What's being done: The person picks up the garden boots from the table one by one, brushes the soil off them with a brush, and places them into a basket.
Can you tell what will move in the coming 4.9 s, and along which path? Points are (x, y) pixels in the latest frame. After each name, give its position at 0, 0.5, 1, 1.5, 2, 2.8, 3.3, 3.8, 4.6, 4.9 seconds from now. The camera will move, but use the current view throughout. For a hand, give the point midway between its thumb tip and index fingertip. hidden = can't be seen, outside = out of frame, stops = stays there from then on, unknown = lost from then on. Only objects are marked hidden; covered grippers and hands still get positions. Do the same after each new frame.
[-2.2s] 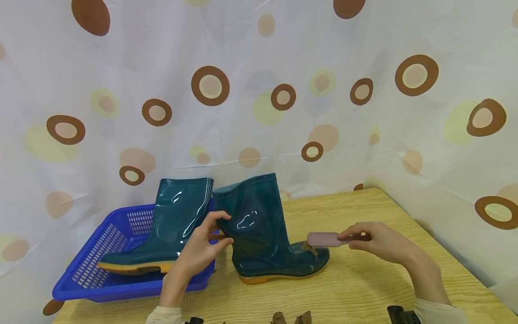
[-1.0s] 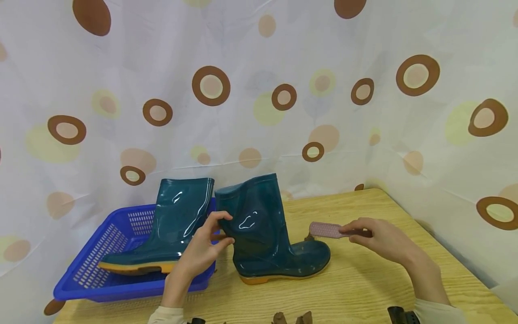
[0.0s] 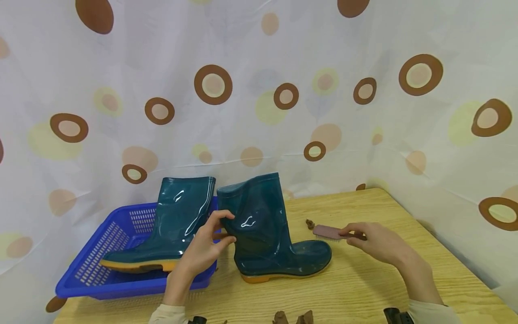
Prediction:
dark green rubber boot: (265, 236) (265, 235) (264, 235) (261, 238) (263, 240) (265, 241) (268, 235) (284, 235) (284, 240) (284, 239)
pink cleaning brush: (338, 234) (312, 220) (310, 226) (306, 236) (304, 238) (302, 237) (312, 221) (326, 206) (328, 207) (332, 204)
left hand: (242, 226) (242, 220) (240, 216) (248, 219) (259, 214) (267, 215) (271, 203) (276, 192) (270, 196) (270, 202)
right hand: (342, 236) (321, 222) (318, 226) (316, 235) (314, 236) (310, 235) (323, 223) (338, 210) (339, 212) (343, 210)

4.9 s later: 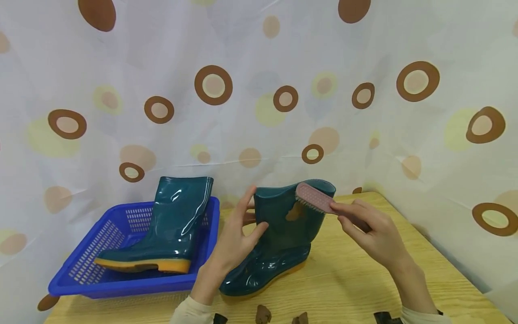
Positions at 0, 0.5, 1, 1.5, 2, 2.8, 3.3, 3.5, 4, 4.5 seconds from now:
pink cleaning brush: (329, 205) (324, 207) (318, 212) (313, 232) (323, 217) (316, 231) (327, 214) (324, 214) (316, 232) (319, 219)
left hand: (268, 203) (268, 215) (269, 214) (268, 213) (267, 213) stops
right hand: (339, 211) (334, 215) (329, 219) (326, 233) (334, 223) (328, 232) (337, 222) (334, 222) (328, 233) (329, 226)

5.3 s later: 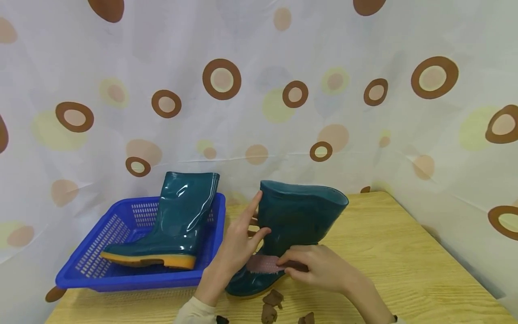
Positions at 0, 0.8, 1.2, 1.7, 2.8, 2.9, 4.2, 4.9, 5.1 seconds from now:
dark green rubber boot: (290, 234) (289, 233) (289, 233) (289, 234) (286, 236) (287, 236) (281, 221) (288, 216) hidden
pink cleaning brush: (274, 265) (274, 270) (276, 276) (276, 285) (275, 288) (275, 283) (324, 265) (347, 265) hidden
left hand: (272, 209) (270, 208) (270, 208) (270, 208) (269, 207) (269, 207) (255, 184) (260, 181) unknown
right hand: (287, 263) (285, 270) (287, 274) (286, 277) (286, 283) (286, 280) (340, 270) (361, 270) unknown

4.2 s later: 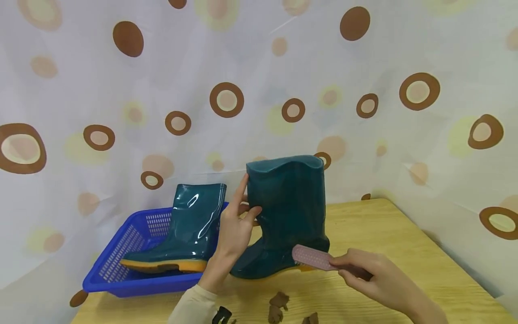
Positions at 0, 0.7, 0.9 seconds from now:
pink cleaning brush: (326, 261) (347, 260) hidden
right hand: (341, 264) (359, 264) unknown

